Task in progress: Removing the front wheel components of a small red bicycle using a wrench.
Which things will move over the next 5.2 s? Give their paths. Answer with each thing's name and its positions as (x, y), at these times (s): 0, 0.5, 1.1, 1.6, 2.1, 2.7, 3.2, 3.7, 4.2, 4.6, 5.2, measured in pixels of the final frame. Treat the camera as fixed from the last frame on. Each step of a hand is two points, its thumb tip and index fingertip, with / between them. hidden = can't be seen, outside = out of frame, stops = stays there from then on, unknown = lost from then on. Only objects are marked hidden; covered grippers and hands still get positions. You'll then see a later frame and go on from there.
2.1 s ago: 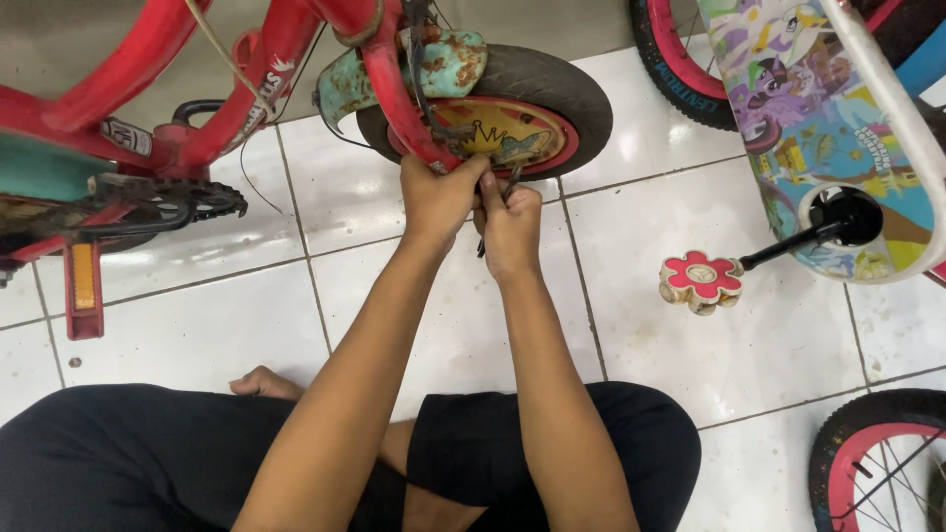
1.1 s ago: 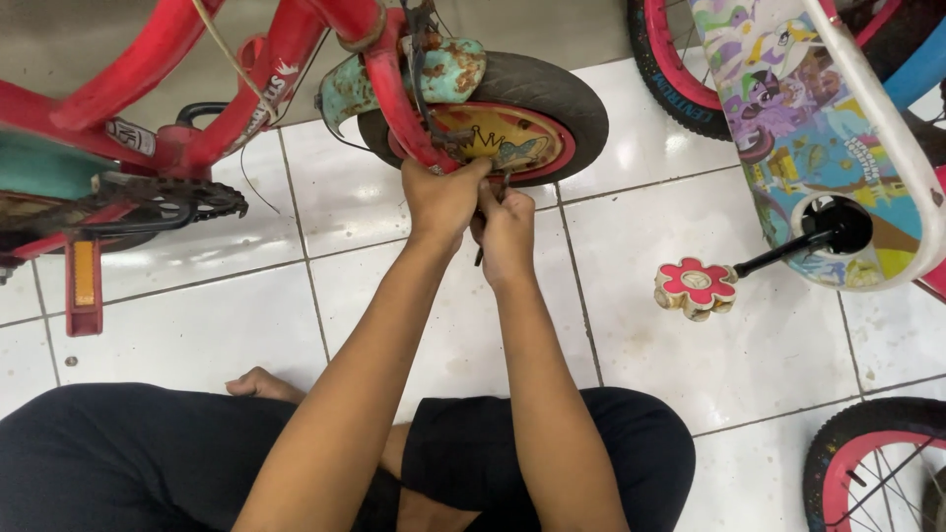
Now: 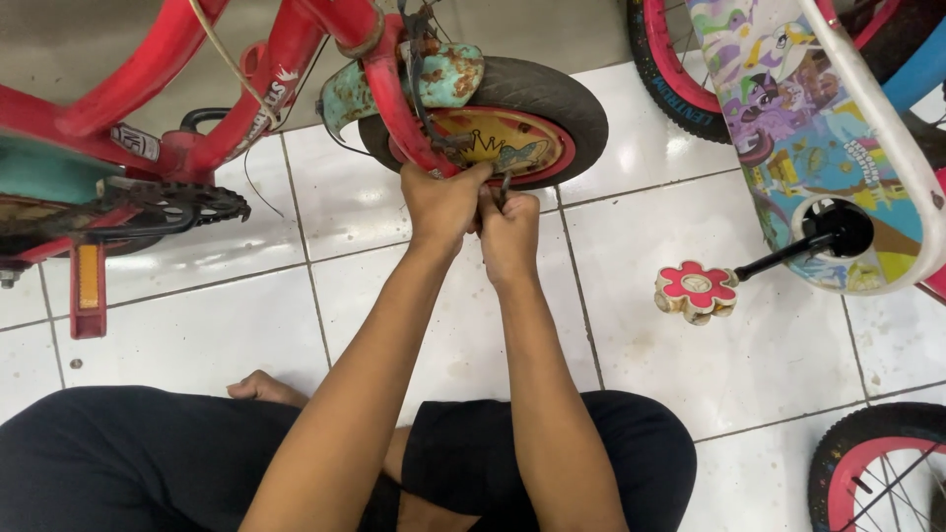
dark open-ended wrench: (498, 211) (493, 223) (496, 214) (492, 226) (490, 223) (484, 227) (489, 225) (547, 237) (531, 211) (521, 200) (520, 195)
left hand: (481, 173)/(471, 171) (478, 170)/(469, 169) (475, 171)/(467, 168) (475, 176)/(468, 171) (474, 171)/(467, 166) (475, 178)/(469, 175) (475, 176)/(470, 171) (480, 170)/(461, 147) (478, 161)/(459, 159) (491, 165)/(457, 149) (480, 173)/(443, 140)
right hand: (481, 185)/(467, 214) (477, 187)/(470, 209) (477, 183)/(467, 214) (476, 186)/(474, 207) (478, 186)/(467, 210) (473, 182)/(467, 209) (474, 184)/(471, 207) (544, 223)/(531, 234) (519, 209)/(500, 211) (508, 195)/(499, 215) (498, 190)/(498, 215)

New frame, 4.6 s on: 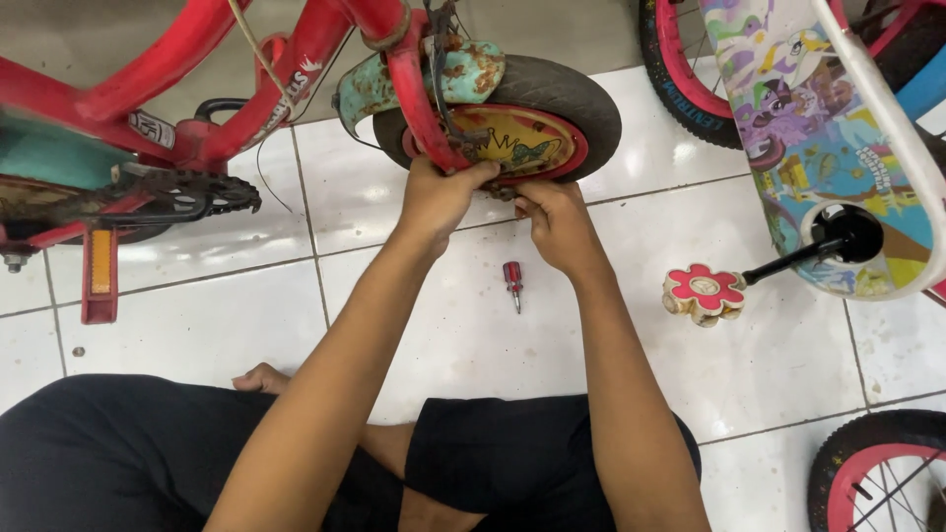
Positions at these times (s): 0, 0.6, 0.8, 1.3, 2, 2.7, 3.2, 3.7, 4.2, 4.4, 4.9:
dark open-ended wrench: (535, 199) (535, 194) (531, 192) (532, 186) (536, 184) (545, 182) (547, 186) (534, 217) (507, 214) (503, 205) (496, 206)
left hand: (508, 163)/(472, 147) (497, 171)/(459, 137) (496, 171)/(463, 136) (496, 175)/(462, 145) (494, 175)/(461, 145) (495, 176)/(469, 148) (493, 179)/(469, 146) (496, 155)/(463, 148) (472, 164)/(466, 169) (470, 165)/(461, 171) (461, 168)/(455, 172)
right hand: (522, 193)/(513, 213) (513, 189)/(512, 213) (517, 187)/(509, 208) (527, 191)/(514, 207) (526, 186)/(513, 203) (531, 188)/(515, 190) (530, 191)/(514, 190) (500, 209)/(504, 220) (483, 185)/(470, 205) (479, 186)/(466, 211) (475, 189)/(471, 223)

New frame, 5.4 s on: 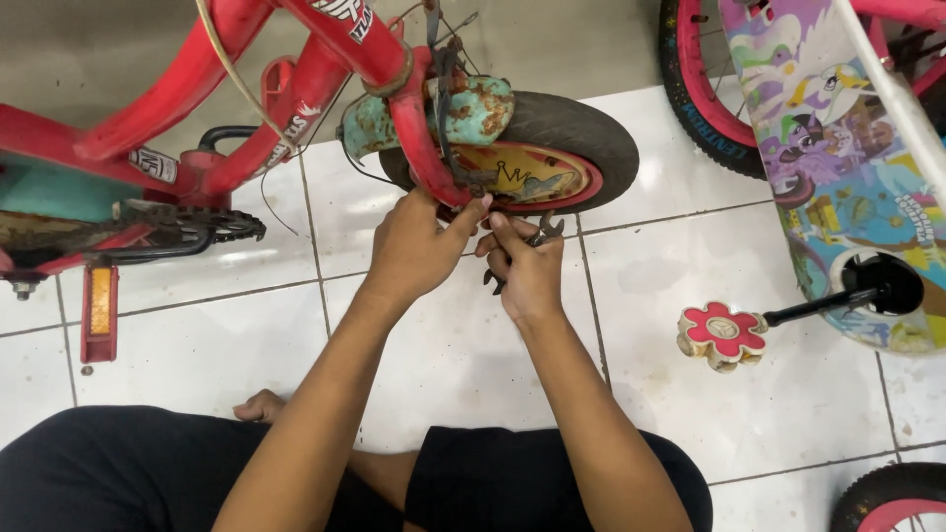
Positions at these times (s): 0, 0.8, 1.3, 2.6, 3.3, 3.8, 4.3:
dark open-ended wrench: (522, 254) (525, 245) (523, 247) (549, 238) (527, 268) (482, 264) (432, 266)
stubby red screwdriver: (521, 316) (521, 316) (521, 316) (521, 316) (521, 316) (521, 316) (518, 293)
left hand: (471, 206)/(468, 205) (470, 203)/(469, 197) (472, 202)/(472, 193) (470, 199)/(475, 208) (458, 260)/(461, 231) (454, 228)/(458, 236) (402, 231)/(413, 239)
right hand: (497, 220)/(488, 227) (497, 205)/(490, 223) (495, 206)/(490, 237) (506, 210)/(503, 217) (521, 269)/(515, 256) (507, 299)/(519, 269) (514, 284)/(519, 265)

